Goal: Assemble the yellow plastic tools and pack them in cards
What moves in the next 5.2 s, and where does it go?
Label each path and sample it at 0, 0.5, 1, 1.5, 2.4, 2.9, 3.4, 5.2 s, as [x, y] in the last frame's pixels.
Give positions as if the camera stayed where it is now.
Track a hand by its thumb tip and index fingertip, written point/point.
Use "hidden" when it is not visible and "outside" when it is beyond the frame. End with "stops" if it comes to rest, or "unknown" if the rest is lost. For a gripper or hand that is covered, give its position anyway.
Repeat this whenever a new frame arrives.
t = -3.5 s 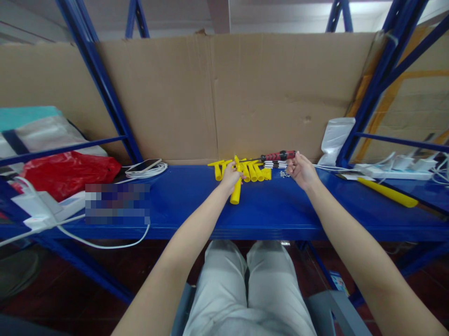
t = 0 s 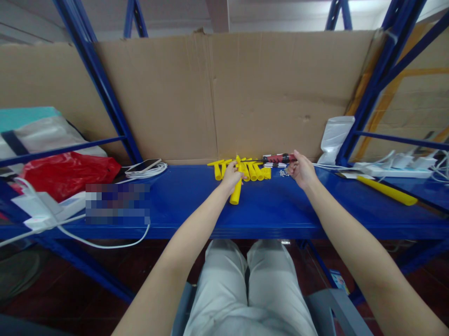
red and black screwdriver: [274, 159] [274, 159] [274, 157] [274, 158] [277, 166] [270, 172] [256, 182] [257, 183]
right hand: [291, 146]/[293, 156] [292, 145]/[292, 156] [289, 147]/[293, 158] [290, 146]/[295, 159] [292, 147]/[297, 160] [279, 157]/[285, 165] [264, 181]/[270, 180] [299, 164]/[298, 159]

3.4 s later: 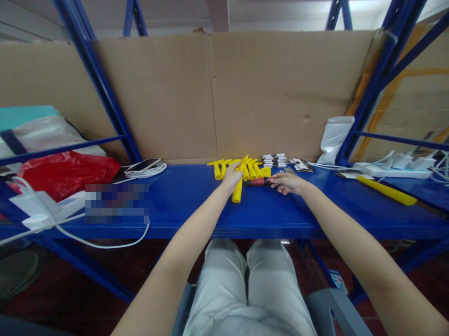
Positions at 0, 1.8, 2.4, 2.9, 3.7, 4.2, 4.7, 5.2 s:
yellow long-handled scraper: hidden [241, 184] [242, 185] [241, 186] [241, 186] [241, 186] [242, 185] [228, 168]
black and white packaging card: [300, 165] [297, 164] [278, 150] [253, 168] [252, 168] [263, 160] stops
right hand: [264, 181]/[270, 180] [299, 164]/[298, 159] [288, 154]/[288, 149] [266, 173]/[269, 165] [262, 171]/[267, 170] [269, 161]/[275, 163] stops

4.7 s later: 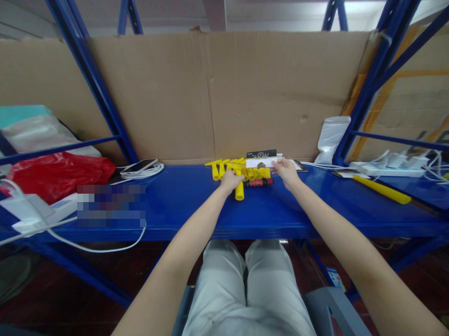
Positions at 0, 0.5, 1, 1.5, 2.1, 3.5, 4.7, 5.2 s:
yellow long-handled scraper: [240, 185] [225, 168] [228, 170] [245, 173] [255, 179] [266, 187] [277, 175] [327, 181]
black and white packaging card: [262, 160] [258, 161] [250, 166] [248, 169] [249, 167] [249, 170] [261, 155] [307, 164]
left hand: [243, 177]/[241, 178] [217, 159]/[220, 161] [225, 157]/[227, 162] [241, 161]/[240, 162] [242, 166]/[240, 164] [243, 170]/[243, 166] [231, 166]/[233, 163] [234, 168]/[235, 164]
right hand: [268, 161]/[274, 163] [266, 160]/[272, 163] [258, 165]/[266, 167] [257, 166]/[265, 169] [256, 165]/[265, 169] [259, 165]/[264, 165] [269, 169]/[260, 164] unknown

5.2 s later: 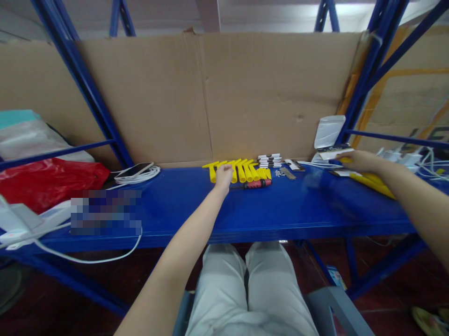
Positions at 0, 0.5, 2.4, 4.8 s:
yellow long-handled scraper: [329, 180] [376, 184] [377, 186] [371, 185]
black and white packaging card: [306, 163] [348, 170] [340, 172] [343, 171]
left hand: [232, 170]/[232, 166] [233, 170]/[234, 166] [235, 172]/[236, 168] [211, 167]/[210, 163]

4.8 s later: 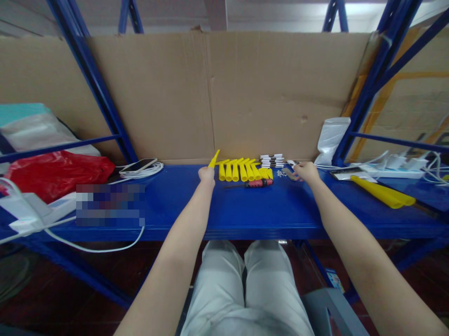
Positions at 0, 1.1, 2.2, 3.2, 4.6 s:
yellow scraper handle: [212, 163] [219, 152] [232, 174] [229, 181] [232, 182]
metal scraper blade: [289, 173] [289, 173] hidden [262, 172] [257, 173]
left hand: [214, 165]/[212, 161] [228, 155]/[223, 158] [243, 171]/[241, 168] [237, 176]/[235, 168] [247, 175]/[246, 169]
right hand: [294, 167]/[290, 171] [286, 173]/[292, 175] unknown

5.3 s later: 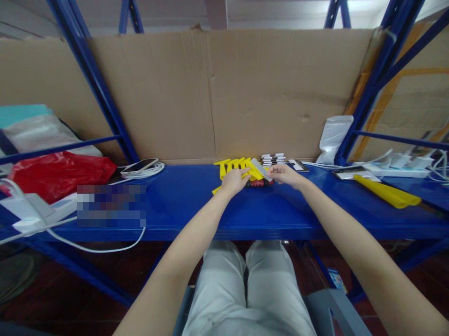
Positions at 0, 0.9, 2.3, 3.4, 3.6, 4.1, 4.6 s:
small yellow clamp plate: hidden hidden [268, 173] [283, 167] [287, 163] [272, 168] [262, 173]
left hand: [248, 175]/[249, 168] [255, 178]/[259, 169] [255, 180]/[260, 173] [256, 181]/[261, 173] [255, 180]/[260, 173] [255, 180]/[260, 170] [255, 180]/[254, 170]
right hand: [261, 175]/[269, 176] [259, 178]/[269, 177] [273, 177]/[268, 176] [283, 164]/[284, 167] [285, 156]/[287, 160] [266, 160]/[270, 164] [257, 166]/[262, 170]

